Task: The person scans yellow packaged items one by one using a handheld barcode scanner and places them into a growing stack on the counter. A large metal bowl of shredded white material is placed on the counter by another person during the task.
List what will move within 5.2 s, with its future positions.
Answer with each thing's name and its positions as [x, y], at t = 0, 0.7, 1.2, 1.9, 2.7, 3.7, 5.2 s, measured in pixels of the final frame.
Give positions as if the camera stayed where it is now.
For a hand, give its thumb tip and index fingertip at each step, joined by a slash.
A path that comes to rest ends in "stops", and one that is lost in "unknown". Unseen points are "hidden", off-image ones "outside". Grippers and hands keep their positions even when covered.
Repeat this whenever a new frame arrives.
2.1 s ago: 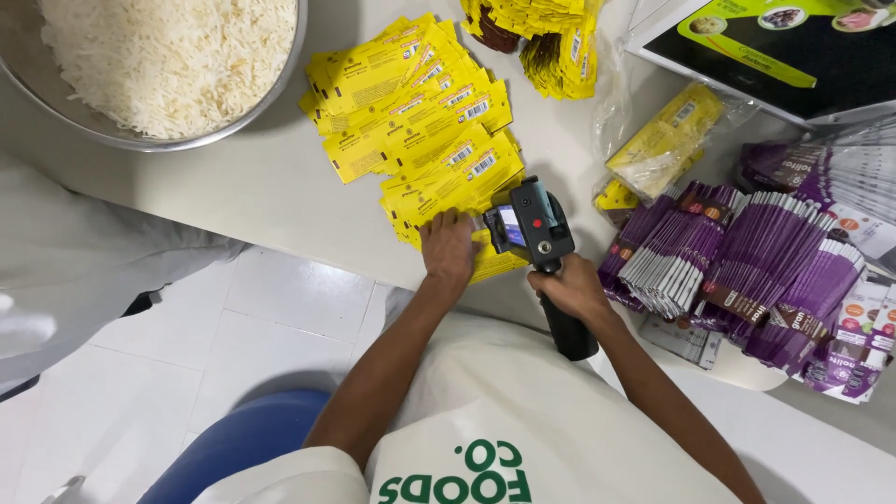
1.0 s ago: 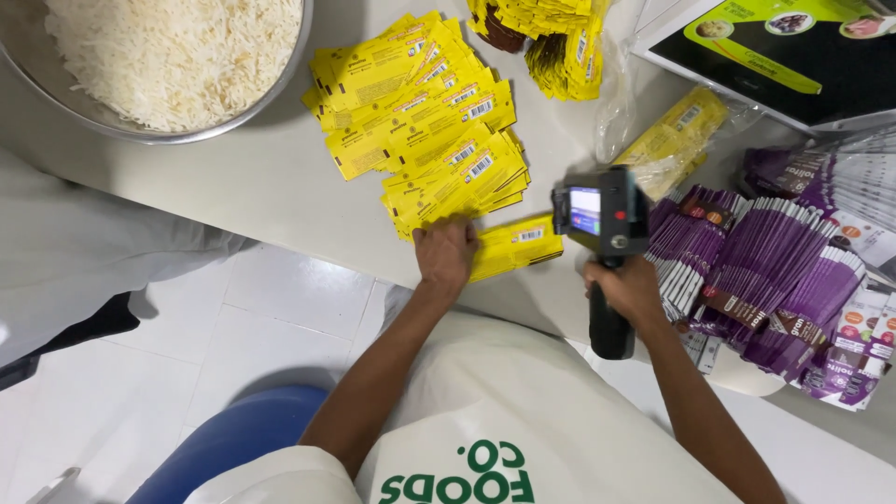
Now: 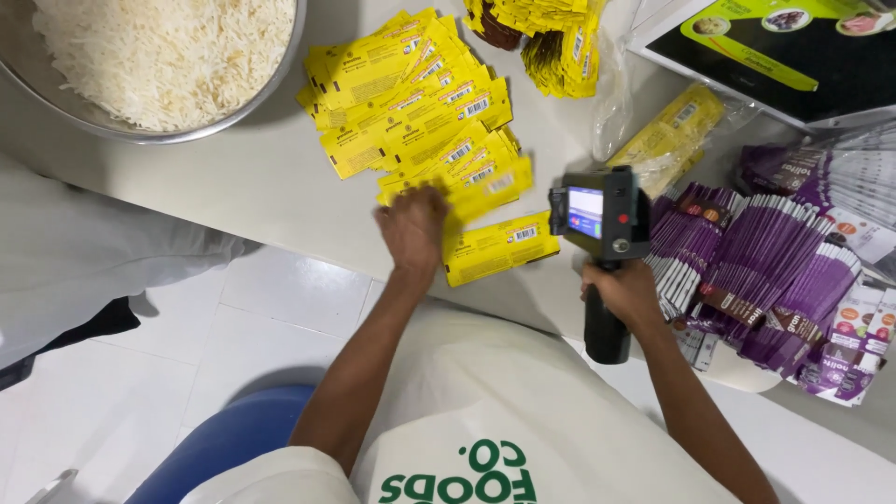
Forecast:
black handheld scanner: [605, 230] [561, 236] [544, 236] [577, 228] [581, 230] [610, 227] [534, 240]
yellow packet: hidden hidden [490, 250] [459, 182] [457, 178] hidden hidden
yellow packet: hidden hidden hidden [496, 246] [466, 199] hidden hidden
yellow packet: hidden hidden hidden hidden [499, 247] [481, 187] hidden
left hand: [439, 209]/[435, 205] [472, 240]/[469, 238] [473, 243]/[468, 234] [452, 221]/[449, 213] [449, 213]/[442, 205] [441, 187]/[440, 187] [473, 246]/[467, 233]
right hand: [575, 275]/[592, 272] [540, 278]/[555, 275] [532, 281]/[543, 281] [555, 273]/[563, 272] [560, 271]/[567, 272] [576, 272]/[591, 268] [528, 280]/[542, 275]

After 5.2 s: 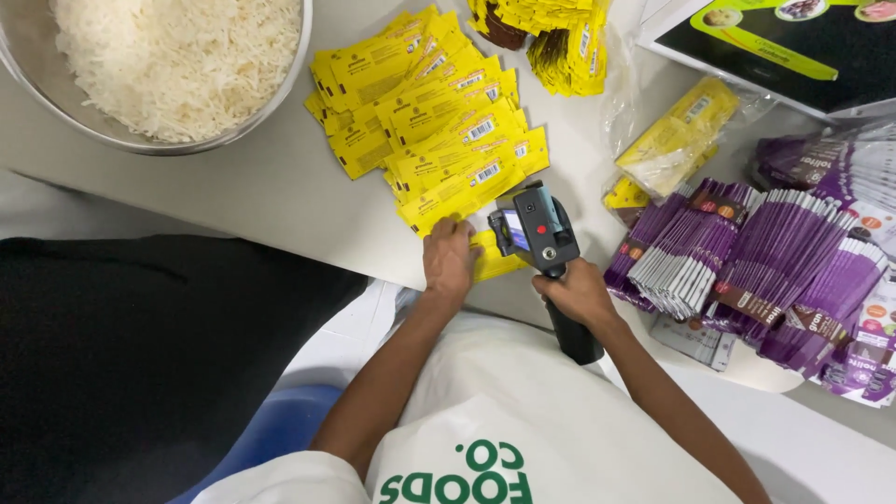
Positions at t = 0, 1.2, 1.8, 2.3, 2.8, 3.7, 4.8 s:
black handheld scanner: [542, 242] [549, 242] [612, 225] [555, 241] [609, 225] [610, 221] [612, 216]
yellow packet: hidden hidden [510, 247] [460, 188] [460, 188] hidden hidden
yellow packet: hidden hidden hidden [501, 252] [512, 243] [466, 189] hidden
yellow packet: hidden hidden hidden hidden hidden [504, 235] [473, 197]
left hand: [481, 249]/[475, 236] [477, 250]/[471, 240] [473, 249]/[469, 242] [476, 249]/[470, 237] [471, 241]/[469, 241] [463, 233]/[461, 234] [469, 209]/[462, 184]
right hand: [536, 282]/[550, 277] [537, 284]/[553, 284] [592, 270]/[596, 274] [547, 285]/[558, 282] [581, 267]/[589, 275] [584, 269]/[595, 267] [582, 264]/[596, 263]

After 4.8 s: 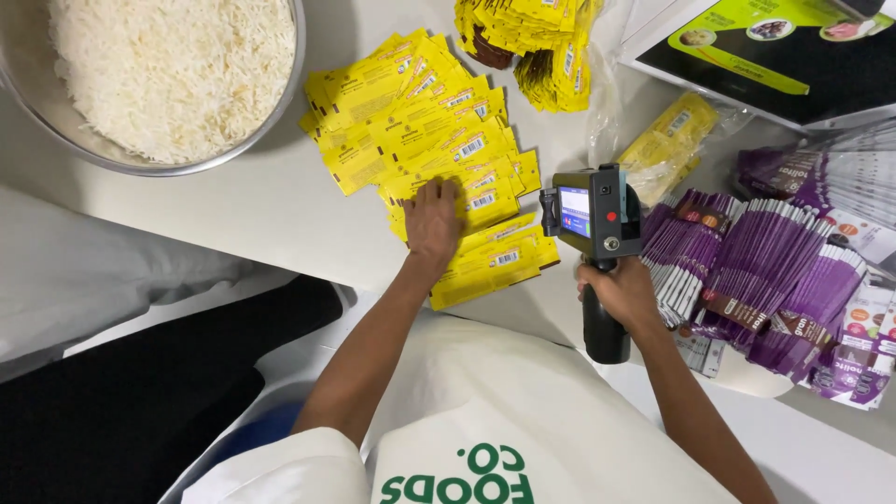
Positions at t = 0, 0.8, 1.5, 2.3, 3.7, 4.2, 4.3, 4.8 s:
black handheld scanner: [598, 228] [593, 225] [605, 235] [555, 245] [577, 236] [556, 244] [573, 239] [615, 229]
yellow packet: [463, 211] [315, 229] stops
yellow packet: [486, 270] [486, 270] [488, 266] [453, 185] hidden hidden hidden hidden
left hand: [460, 223]/[452, 199] [305, 238]/[277, 225] [481, 272]/[473, 259] [473, 261]/[461, 244] [467, 259]/[464, 257] [459, 260]/[444, 232] [479, 270]/[457, 235] [479, 262]/[474, 240]
right hand: [570, 276]/[584, 274] [567, 274]/[575, 276] [576, 285]/[592, 273] [548, 289]/[558, 289] [563, 280]/[571, 279] [540, 289]/[555, 286] [550, 284]/[568, 273] [589, 282]/[585, 264]

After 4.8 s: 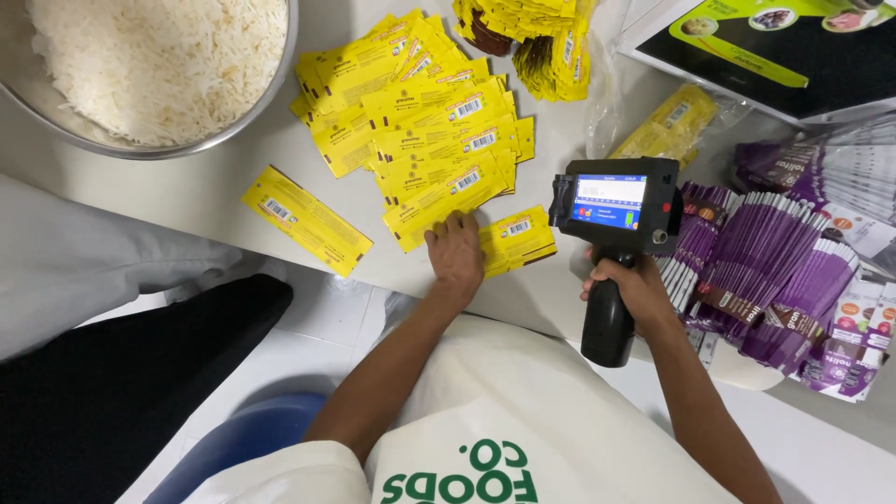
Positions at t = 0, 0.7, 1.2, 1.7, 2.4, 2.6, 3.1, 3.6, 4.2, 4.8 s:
black handheld scanner: [615, 221] [618, 227] [617, 227] [597, 232] [546, 236] [595, 229] [526, 243] [604, 225] [534, 238] [591, 222]
yellow packet: [498, 241] [499, 241] [500, 242] [456, 185] [443, 193] hidden hidden hidden hidden hidden
yellow packet: hidden hidden hidden [493, 254] [493, 254] [495, 240] [440, 183] [440, 183] [440, 183] hidden
yellow packet: hidden hidden hidden hidden hidden hidden [482, 259] [484, 225] [446, 196] [446, 196]
yellow packet: hidden hidden hidden hidden hidden hidden hidden [491, 255] [491, 255] [467, 212]
left hand: [475, 254]/[470, 232] [477, 256]/[477, 235] [478, 251]/[484, 233] [438, 191]/[420, 165] [463, 251]/[461, 245] [460, 243]/[456, 238] [464, 251]/[458, 243] [449, 234]/[447, 231] [463, 254]/[456, 245] [429, 227]/[429, 220]
right hand: [587, 274]/[583, 256] [589, 279]/[584, 263] [588, 280]/[585, 265] [575, 282]/[584, 273] [535, 278]/[547, 280] [570, 272]/[576, 280] [520, 285]/[532, 286] [572, 275]/[581, 274] [529, 278]/[546, 276] [573, 273]/[562, 251]

